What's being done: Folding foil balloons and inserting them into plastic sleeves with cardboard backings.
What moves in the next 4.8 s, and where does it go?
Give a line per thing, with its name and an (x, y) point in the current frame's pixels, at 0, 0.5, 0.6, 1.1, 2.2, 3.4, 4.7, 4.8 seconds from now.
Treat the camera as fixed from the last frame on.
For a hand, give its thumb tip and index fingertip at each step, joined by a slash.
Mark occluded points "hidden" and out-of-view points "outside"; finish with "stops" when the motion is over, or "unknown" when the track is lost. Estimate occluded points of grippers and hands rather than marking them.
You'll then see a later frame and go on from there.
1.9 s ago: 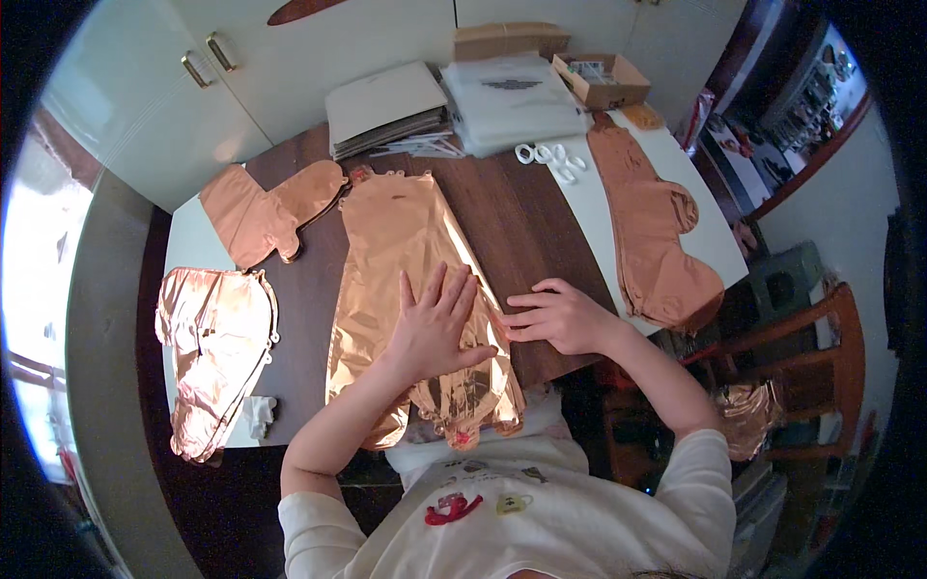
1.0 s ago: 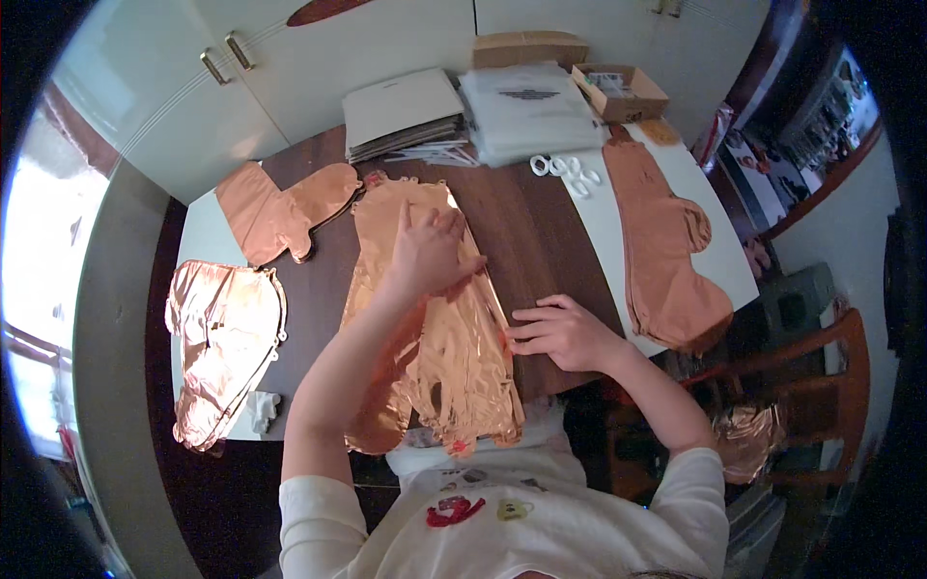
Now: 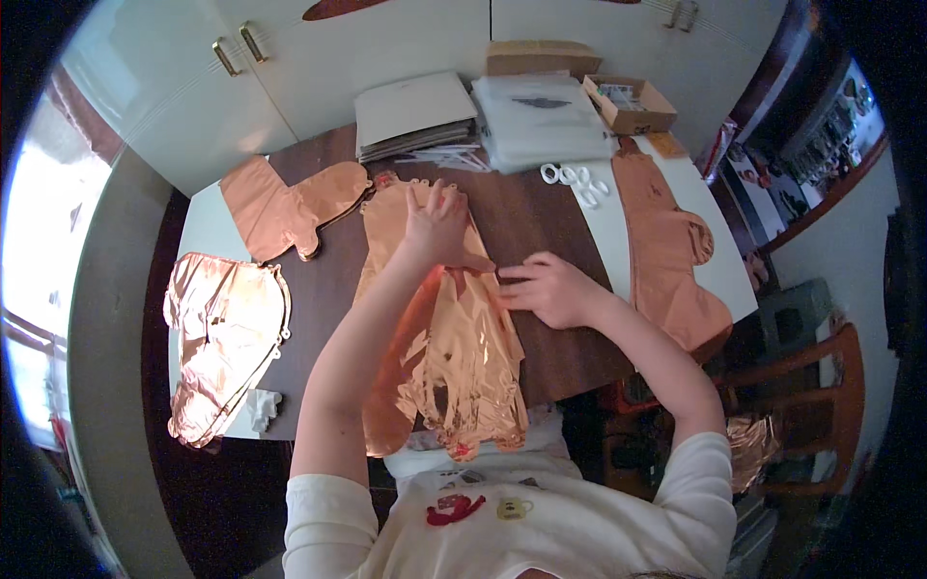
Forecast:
long rose-gold foil balloon: (446, 307) (450, 302) (445, 305) (429, 306) (441, 304) (417, 323) (439, 304) (440, 304)
left hand: (485, 272)/(457, 194) (483, 241)/(458, 188) (477, 232)/(457, 185) (388, 337)/(371, 284) (419, 343)/(411, 280) (355, 442)/(358, 437) unknown
right hand: (529, 303)/(502, 302) (551, 355)/(521, 356) (550, 356)/(520, 357) (501, 266)/(495, 232) (477, 270)/(483, 222) (457, 349)/(450, 276) (468, 348)/(453, 341) (468, 348)/(454, 342)

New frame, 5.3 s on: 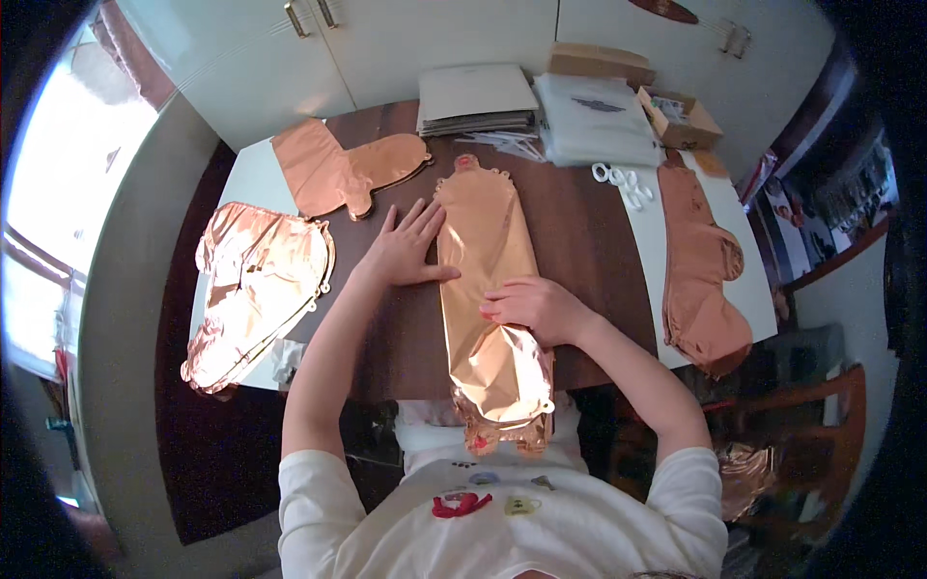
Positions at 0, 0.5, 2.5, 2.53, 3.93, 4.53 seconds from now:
left hand: (456, 276)/(436, 207) (463, 351)/(459, 272) unknown
right hand: (506, 324)/(491, 317) (506, 319)/(493, 309) (558, 432)/(551, 401) (559, 425)/(552, 391) (495, 318)/(472, 292) (500, 317)/(476, 293)

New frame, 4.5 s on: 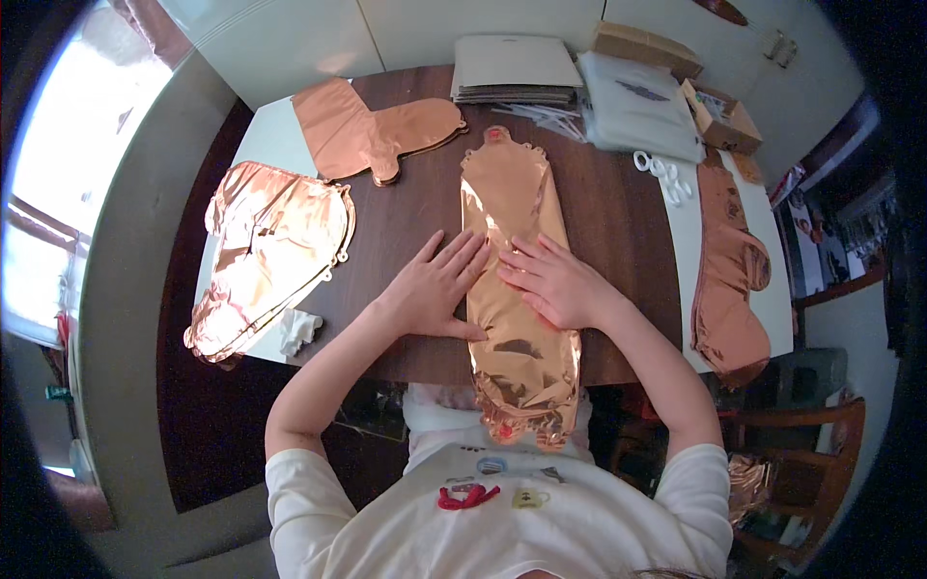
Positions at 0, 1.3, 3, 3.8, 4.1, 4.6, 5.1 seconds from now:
left hand: (485, 337)/(486, 245) (515, 338)/(510, 254) (515, 337)/(521, 263) (491, 249)/(468, 183) (483, 246)/(465, 180) (483, 347)/(496, 274) (489, 351)/(505, 279)
right hand: (526, 301)/(503, 273) (528, 272)/(517, 243) (564, 346)/(557, 299) (549, 349)/(534, 314) (554, 338)/(537, 306) (564, 316)/(555, 293) (557, 320)/(551, 294)

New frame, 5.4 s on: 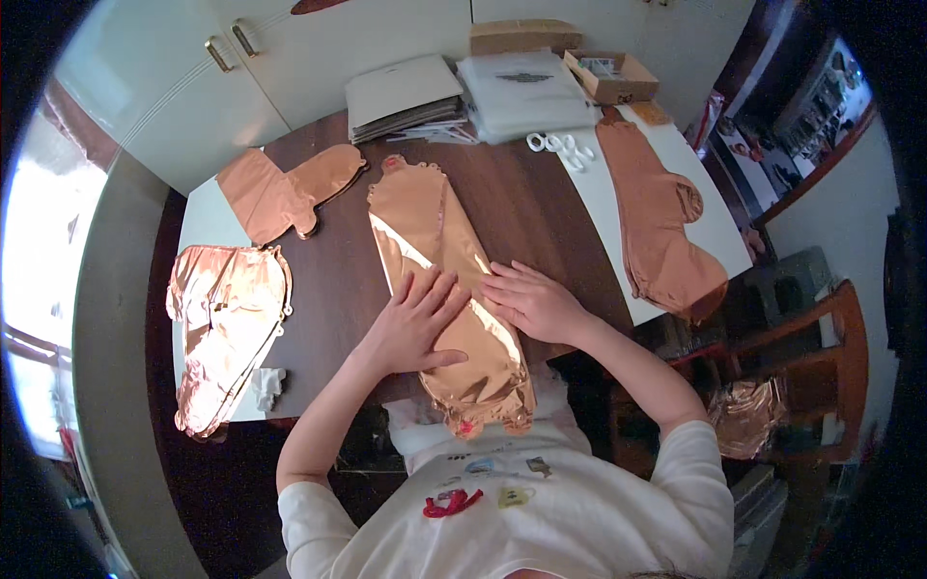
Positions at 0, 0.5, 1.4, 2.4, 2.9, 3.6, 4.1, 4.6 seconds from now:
long rose-gold foil balloon: (449, 282) (448, 278) (446, 279) (443, 274) (441, 268) (440, 265) (447, 270) (459, 319)
grey cardboard backing card: (401, 88) (401, 88) (401, 88) (401, 88) (401, 88) (401, 89) (393, 77) (420, 233)
right hand: (494, 312)/(483, 289) (491, 317)/(480, 292) (479, 278)/(470, 257) (448, 237)/(447, 201) (444, 190)/(447, 163) (385, 130)/(389, 115) (399, 99)/(400, 97) (424, 287)/(416, 277)

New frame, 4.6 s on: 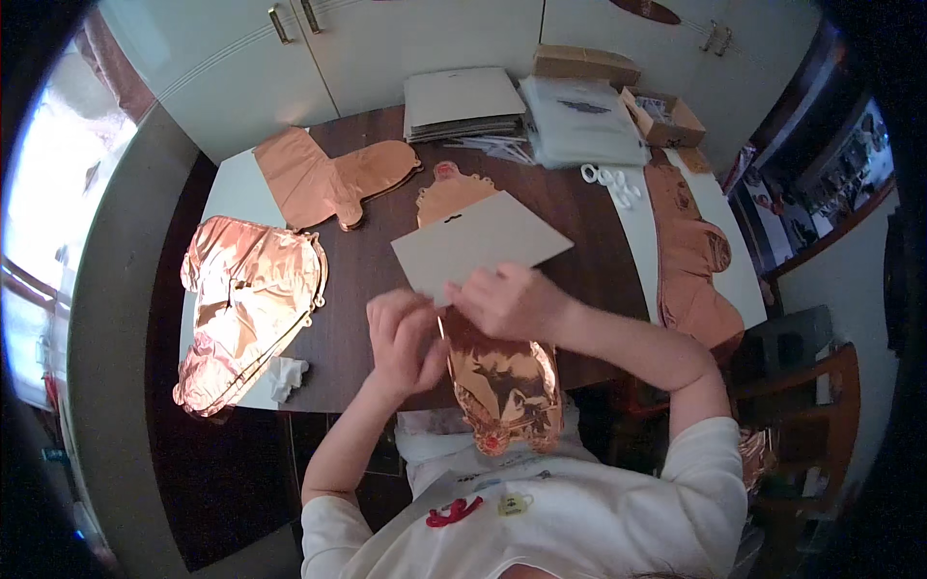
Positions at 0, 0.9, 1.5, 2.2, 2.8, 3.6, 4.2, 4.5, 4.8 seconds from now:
long rose-gold foil balloon: (490, 333) (490, 333) (490, 333) (490, 333) (490, 333) (497, 342) (500, 384) (501, 386) (494, 378)
grey cardboard backing card: (481, 249) (476, 266) (479, 268) (480, 268) (479, 267) (477, 268) (478, 307) stops
left hand: (453, 335)/(446, 305) (440, 326)/(459, 302) (432, 326)/(459, 303) (436, 329)/(459, 305) (446, 327)/(460, 297) (454, 353)/(458, 307) (452, 420)/(462, 368) (452, 394)/(463, 370) (441, 377)/(449, 361)
right hand: (472, 303)/(465, 291) (542, 300)/(529, 284) (545, 308)/(532, 294) (542, 317)/(530, 306) (544, 315)/(527, 302) (543, 321)/(525, 304) (560, 399)/(534, 351) (544, 382)/(531, 347) (539, 349)/(534, 327)

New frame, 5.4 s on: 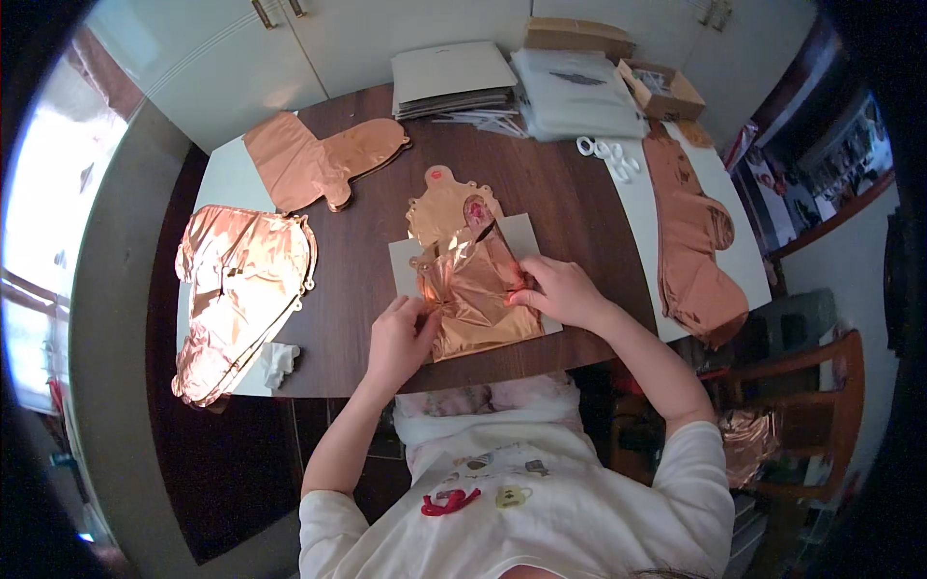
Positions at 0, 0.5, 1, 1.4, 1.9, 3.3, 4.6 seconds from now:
grey cardboard backing card: (471, 282) (467, 286) (471, 291) (471, 291) (471, 291) (471, 291) (574, 158)
left hand: (439, 315)/(426, 317) (438, 307)/(420, 307) (521, 406)/(504, 345) (513, 398)/(496, 327) (515, 391)/(490, 314) (510, 391)/(482, 309) (511, 383)/(478, 307)
right hand: (509, 302)/(523, 275) (508, 295)/(517, 252) (509, 298)/(521, 260) (511, 320)/(524, 256) (514, 333)/(523, 265) (484, 283)/(481, 228) (651, 142)/(655, 130)

